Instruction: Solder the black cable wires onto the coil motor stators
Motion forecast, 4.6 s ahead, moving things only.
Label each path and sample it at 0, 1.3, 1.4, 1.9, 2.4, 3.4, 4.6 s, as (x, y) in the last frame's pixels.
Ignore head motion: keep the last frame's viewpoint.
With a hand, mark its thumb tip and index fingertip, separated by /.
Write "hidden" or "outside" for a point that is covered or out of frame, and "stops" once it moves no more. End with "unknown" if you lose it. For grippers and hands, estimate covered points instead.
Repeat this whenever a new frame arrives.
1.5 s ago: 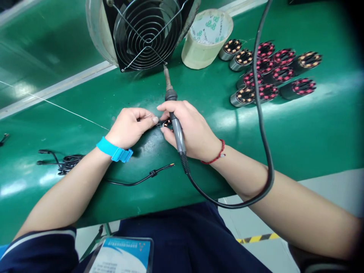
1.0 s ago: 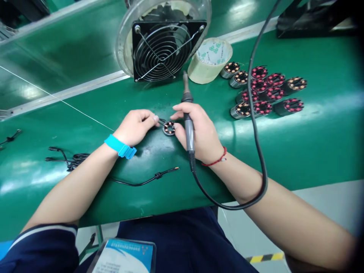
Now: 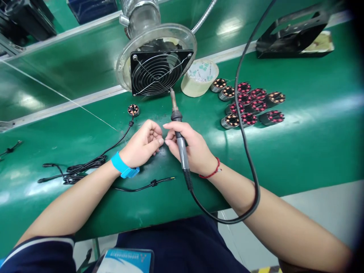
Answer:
soldering iron: (180, 138) (173, 139) (174, 137) (178, 140) (186, 134) (176, 143) (176, 139)
copper coil stator: (230, 121) (160, 143) (161, 141) (164, 143) (169, 134) (163, 143) (167, 142)
short piece of solder wire: hidden hidden hidden hidden (159, 124) (162, 129) (161, 139)
left hand: (164, 140)/(159, 136) (153, 143)/(153, 143) (153, 143)/(153, 144) (159, 143)/(164, 143) (152, 131)/(154, 133) (157, 138)/(154, 141) (161, 141)/(157, 149)
right hand: (167, 141)/(164, 129) (161, 150)/(161, 131) (161, 149)/(161, 130) (167, 150)/(164, 134) (168, 145)/(172, 124) (166, 149)/(160, 137) (168, 149)/(163, 134)

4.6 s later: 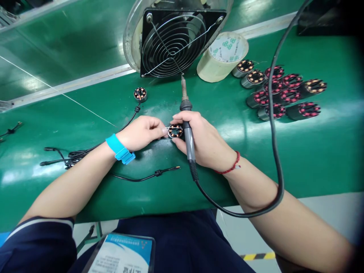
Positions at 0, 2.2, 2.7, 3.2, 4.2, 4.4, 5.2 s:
soldering iron: (187, 129) hidden hidden (304, 161) (218, 140) (217, 141) (218, 137)
black cable: (115, 176) (115, 176) (114, 180) (102, 174) (108, 170) (101, 170) (98, 158)
short piece of solder wire: (169, 127) hidden (169, 162) hidden hidden hidden (164, 127)
left hand: (169, 131)/(163, 139) (164, 171)/(173, 164) (162, 167)/(154, 164) (158, 141)/(161, 141) (171, 135)/(161, 148) (177, 144)/(171, 151) (160, 131)/(159, 133)

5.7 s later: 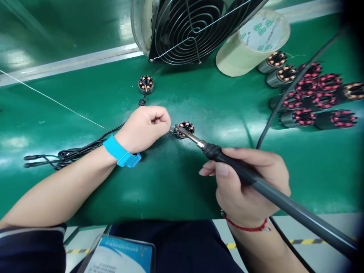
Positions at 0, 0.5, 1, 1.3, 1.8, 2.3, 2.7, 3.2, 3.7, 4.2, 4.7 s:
soldering iron: (253, 180) (252, 179) (248, 179) (252, 173) (231, 142) (198, 130) (209, 123) (213, 124) (210, 129) (215, 134) (254, 189)
black cable: (91, 154) (88, 154) (89, 154) (89, 154) (89, 153) (88, 153) (87, 153) (84, 155) stops
left hand: (163, 127)/(164, 133) (163, 127)/(164, 133) (165, 126)/(165, 132) (164, 126)/(165, 131) (165, 126)/(167, 129) (167, 126)/(167, 131) (165, 125)/(167, 122) (172, 125)/(170, 125) (165, 128)/(167, 133) stops
right hand: (208, 164)/(223, 150) (207, 167)/(225, 150) (203, 166)/(220, 150) (211, 163)/(232, 145) (194, 132)/(189, 110) (182, 129)/(174, 106) (187, 127)/(191, 99) (180, 127)/(191, 98) (180, 131)/(187, 104) (191, 127)/(191, 101) (208, 167)/(222, 158)

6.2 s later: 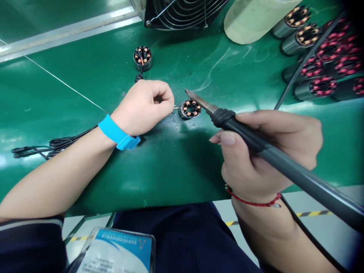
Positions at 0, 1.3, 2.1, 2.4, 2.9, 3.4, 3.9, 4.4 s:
soldering iron: (264, 149) (218, 108) (210, 110) (228, 106) (286, 164) (278, 161) (277, 141) (209, 110)
left hand: (168, 108)/(166, 112) (181, 103)/(175, 107) (168, 108)/(172, 112) (169, 110)/(171, 114) stops
right hand: (215, 137)/(233, 112) (188, 110)/(193, 78) (187, 109)/(182, 85) (193, 106)/(198, 73) (222, 146)/(239, 128) (221, 147)/(233, 130) (218, 133)/(232, 98) (191, 109)/(181, 86)

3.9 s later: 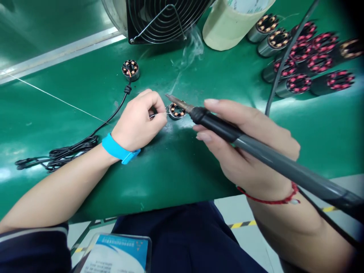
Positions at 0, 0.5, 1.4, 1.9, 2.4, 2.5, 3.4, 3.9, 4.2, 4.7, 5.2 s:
soldering iron: (242, 141) (192, 115) (189, 115) (183, 115) (222, 102) (238, 77) (209, 96) (211, 96) (212, 93) (224, 83) (206, 106)
copper coil stator with black cable: (131, 71) (131, 71) (131, 71) (131, 71) (131, 71) (126, 72) (116, 18) outside outside (8, 31) (8, 31)
copper coil stator: (177, 111) (177, 112) (182, 112) (180, 116) (141, 83) (138, 82) hidden hidden outside stops
black cable: (75, 155) (70, 157) (61, 158) (52, 163) (39, 170) (38, 170) (66, 104) (76, 81) (80, 77) outside outside
short piece of solder wire: (167, 112) (168, 114) hidden hidden hidden hidden hidden hidden hidden hidden (164, 140)
left hand: (158, 116)/(160, 118) (158, 117)/(160, 118) (165, 112)/(159, 115) (163, 114)/(158, 121) (134, 82)/(124, 72) (144, 87)/(128, 76) unknown
right hand: (198, 136)/(201, 106) (177, 115)/(164, 95) (175, 120)/(166, 90) (171, 110)/(162, 91) (206, 90)/(208, 52) (219, 75)/(226, 32) (194, 87)/(188, 74) (192, 92)/(187, 78) (192, 95)/(192, 78) (200, 89)/(203, 74) (184, 106)/(183, 85)

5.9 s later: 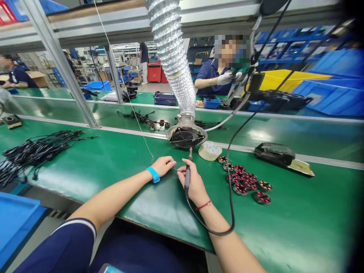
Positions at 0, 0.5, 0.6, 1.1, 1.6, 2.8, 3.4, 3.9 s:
soldering iron: (188, 173) (188, 173) (187, 174) (186, 178) (210, 175) (207, 174) stops
short piece of solder wire: (175, 170) hidden hidden hidden (187, 167) (191, 169) stops
bundle of black cables: (227, 132) (227, 132) (227, 132) (227, 132) (170, 130) (169, 130) (172, 133) (167, 136)
left hand: (175, 163)/(172, 168) (177, 166)/(174, 171) (177, 165)/(174, 168) (177, 163)/(178, 169) (159, 126)/(159, 122) (165, 125)/(165, 127) (167, 128)/(168, 126) (166, 124)/(163, 122)
right hand: (178, 173)/(180, 162) (179, 172)/(182, 161) (179, 173)/(181, 161) (178, 173)/(181, 164) (200, 166)/(206, 163) (197, 168)/(202, 164) stops

